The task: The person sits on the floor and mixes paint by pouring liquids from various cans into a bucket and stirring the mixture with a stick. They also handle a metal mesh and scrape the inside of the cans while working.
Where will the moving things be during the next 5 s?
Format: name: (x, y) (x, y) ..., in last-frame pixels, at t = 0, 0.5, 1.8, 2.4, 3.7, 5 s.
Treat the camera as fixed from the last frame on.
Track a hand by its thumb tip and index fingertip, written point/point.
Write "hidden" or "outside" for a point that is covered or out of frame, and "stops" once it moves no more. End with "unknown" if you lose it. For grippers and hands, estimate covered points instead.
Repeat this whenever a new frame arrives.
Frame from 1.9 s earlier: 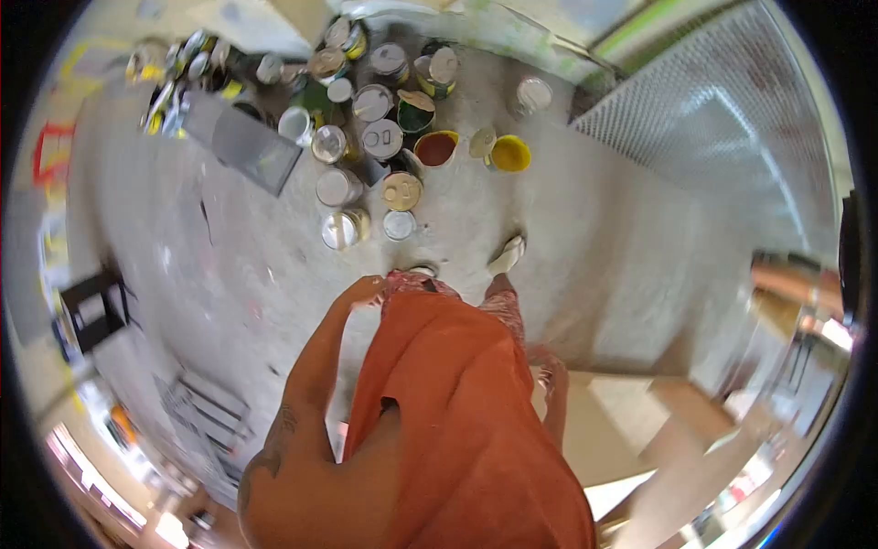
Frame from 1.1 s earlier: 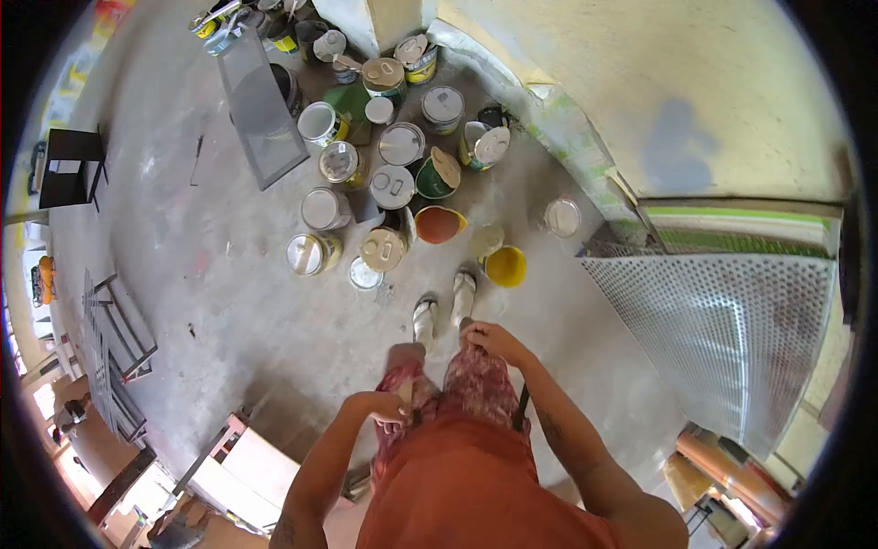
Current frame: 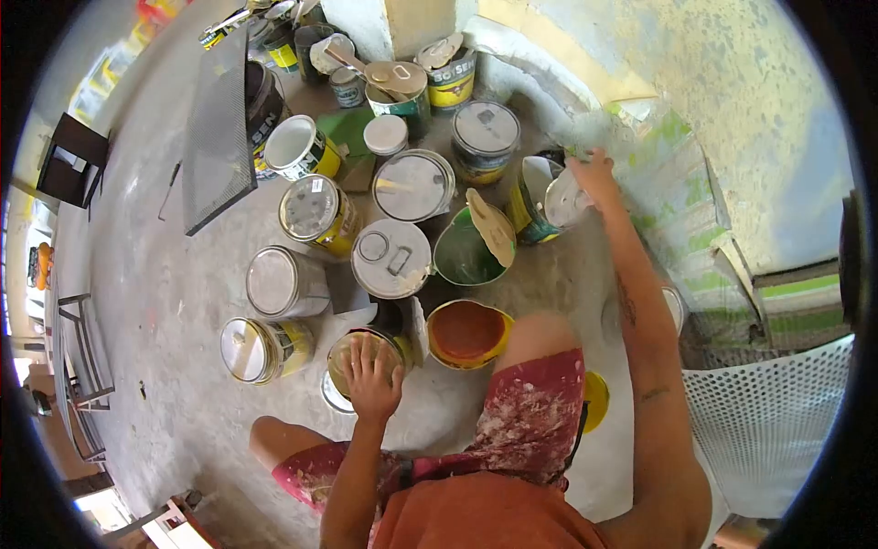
green and yellow can of white paint with hinged lid: (543, 199) (543, 219) (546, 202) stops
left hand: (398, 367)/(381, 341) (395, 366)/(379, 340) (361, 375)/(335, 351) (325, 383)/(321, 370) (282, 323)/(263, 308) (297, 274)/(284, 248)
right hand: (575, 155)/(594, 149) (604, 232)/(615, 202) (422, 339)/(408, 315) (375, 387)/(360, 384) (433, 415)/(416, 408) (514, 474)/(502, 467)

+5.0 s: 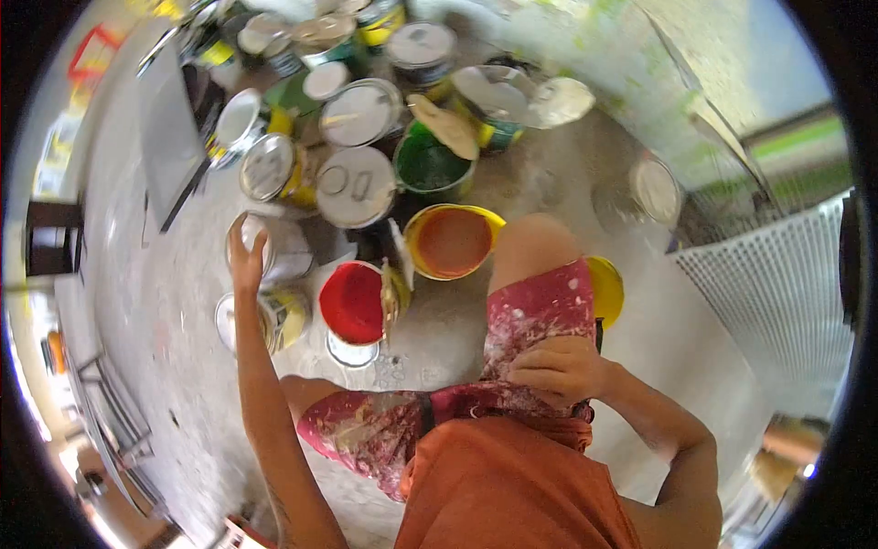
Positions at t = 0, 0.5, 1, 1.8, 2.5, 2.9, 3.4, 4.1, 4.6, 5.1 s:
yellow can of orange-brown paint: (451, 242) (476, 240) (471, 259) (480, 259) (572, 280) (582, 325) (547, 330) (498, 242) (495, 249) (487, 252)
left hand: (267, 233)/(250, 214) (507, 289)/(507, 270) (479, 310)/(487, 291) (480, 309)/(494, 294) (507, 448)/(540, 432) (501, 461)/(516, 448) (501, 429)/(506, 420) (507, 289)/(512, 274) stops
right hand: (530, 385)/(511, 376) (560, 453)/(545, 441) (574, 484)/(567, 475) (554, 478)/(551, 473) (626, 489)/(620, 503) (547, 400)/(542, 378) (538, 373)/(532, 348) (552, 326)/(552, 314) (485, 198)/(475, 188) (497, 210)/(479, 194)

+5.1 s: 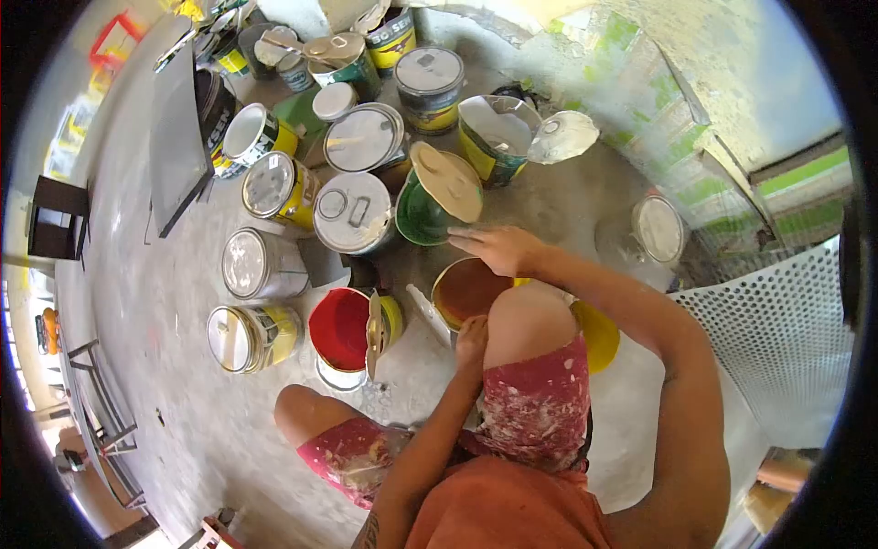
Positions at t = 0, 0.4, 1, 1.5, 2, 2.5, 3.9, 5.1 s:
green and yellow can of white paint with hinged lid: (497, 137) (498, 133) (535, 119) (513, 153) (509, 165) (509, 165) (509, 165) hidden
wooden stirring stick: hidden hidden (537, 158) (527, 185) (528, 193) (521, 142) (43, 142) (81, 193)
left hand: (494, 331)/(495, 319) (490, 328)/(492, 321) (489, 328)/(490, 315) (493, 330)/(493, 312) (457, 384)/(460, 355) unknown
right hand: (484, 249)/(466, 231) (516, 141)/(520, 150) (566, 154)/(560, 150) (549, 172)/(542, 172) (529, 213)/(535, 188) (532, 132)/(526, 134) unknown

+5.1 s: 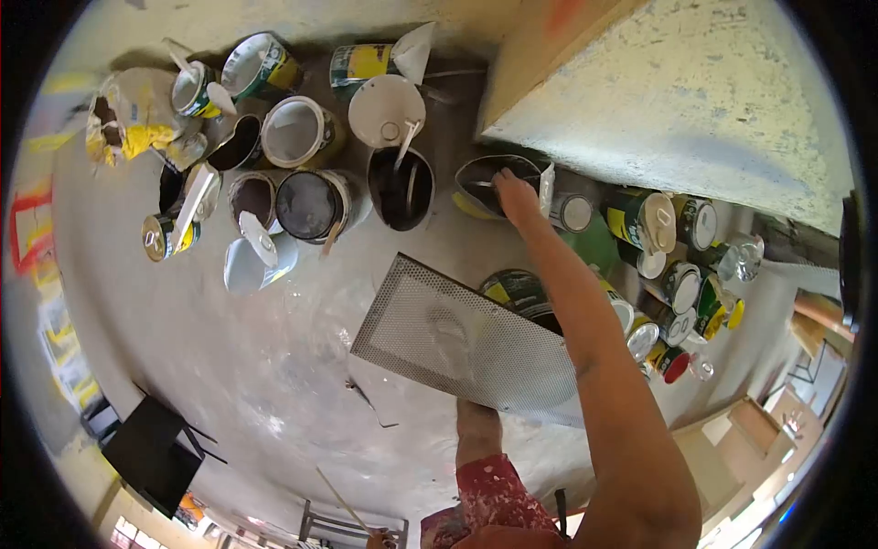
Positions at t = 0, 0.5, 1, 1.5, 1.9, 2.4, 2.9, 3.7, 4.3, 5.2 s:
wooden stirring stick: (346, 502) (333, 479) (332, 480) (327, 480) (324, 502) outside outside hidden hidden hidden
empty green Boysen can with gray interior: (497, 187) (497, 187) (497, 187) (497, 195) (570, 366) hidden hidden hidden hidden hidden
round white lid: (488, 184) (512, 166) (389, 191) (388, 194) (388, 194) hidden hidden hidden hidden hidden
left hand: (378, 532)/(382, 526) (370, 520)/(374, 513) (367, 518)/(373, 511) (359, 518)/(370, 516) (358, 535)/(369, 531) outside outside unknown
right hand: (506, 186)/(504, 176) (542, 206)/(544, 192) (421, 229)/(420, 219) (507, 216)/(498, 213) (585, 455)/(555, 436) unknown

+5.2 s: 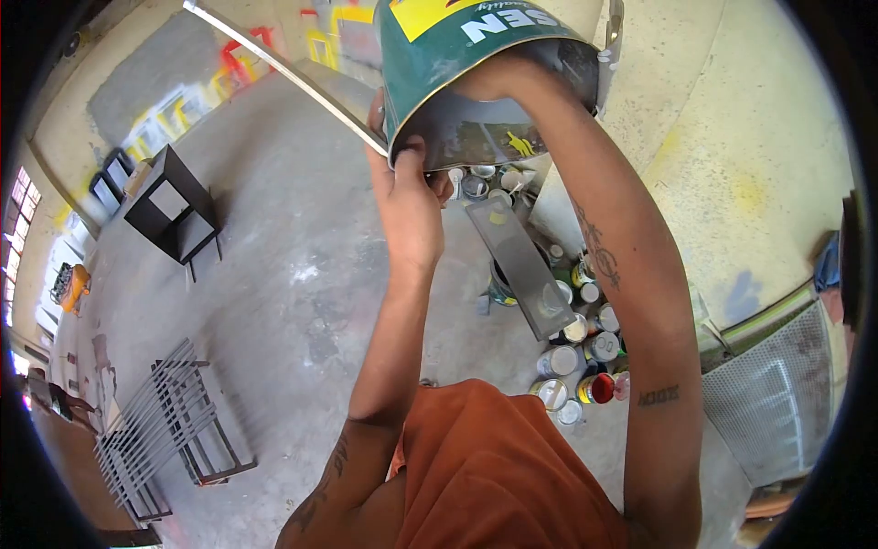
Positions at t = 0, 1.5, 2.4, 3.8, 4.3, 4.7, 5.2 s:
wooden stirring stick: (291, 77) (292, 72) (342, 118) (477, 346) (457, 344) (517, 370) (527, 384)
empty green Boysen can with gray interior: (487, 75) (444, 68) (468, 123) (497, 363) (492, 363) (492, 363) (489, 356)
left hand: (415, 148)/(383, 102) (387, 121)/(386, 112) (422, 178)/(422, 168) (477, 367)/(476, 367) (467, 366)/(465, 364) (501, 399)/(504, 390) (476, 354)/(475, 350)
right hand: (444, 76)/(434, 56) (496, 153)/(498, 148) (475, 147)/(463, 141) (518, 370)/(521, 376) (506, 380)/(510, 385) (505, 385)/(501, 383) (521, 402)/(525, 395)

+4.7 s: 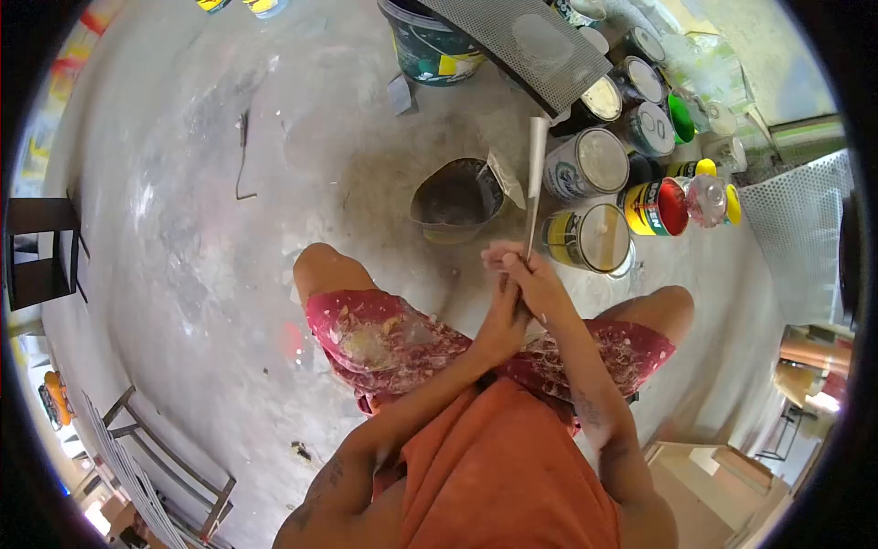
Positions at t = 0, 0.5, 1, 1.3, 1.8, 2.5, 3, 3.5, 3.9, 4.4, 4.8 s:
wooden stirring stick: (532, 199) (565, 230) (558, 231) (551, 233) (581, 261) (506, 173) (581, 182) (683, 189) (655, 246) (617, 146) (616, 142)
empty green Boysen can with gray interior: (458, 199) (445, 184) (442, 185) (453, 204) (378, 173) (374, 160) (405, 194) (436, 197) stops
small crumpled pink scrap: hidden hidden hidden hidden (404, 165) hidden hidden (528, 153) stops
left hand: (517, 292)/(514, 263) (415, 188)/(412, 183) (421, 233)/(411, 216) (430, 241)/(423, 230) (343, 221)/(353, 215) (331, 214)/(341, 202) (393, 233)/(385, 216) (429, 228)/(403, 218) (526, 260)/(523, 279) (591, 218)/(581, 205) (597, 192)/(583, 169)
right hand: (516, 252)/(503, 248) (567, 283)/(568, 258) (569, 278)/(561, 263) (572, 273)/(555, 262) (591, 270)/(580, 253) (498, 201)/(505, 185) (560, 194)/(560, 197) (672, 204)/(671, 195) (637, 236)/(637, 229) (620, 152)/(619, 145) (624, 153)/(625, 153)

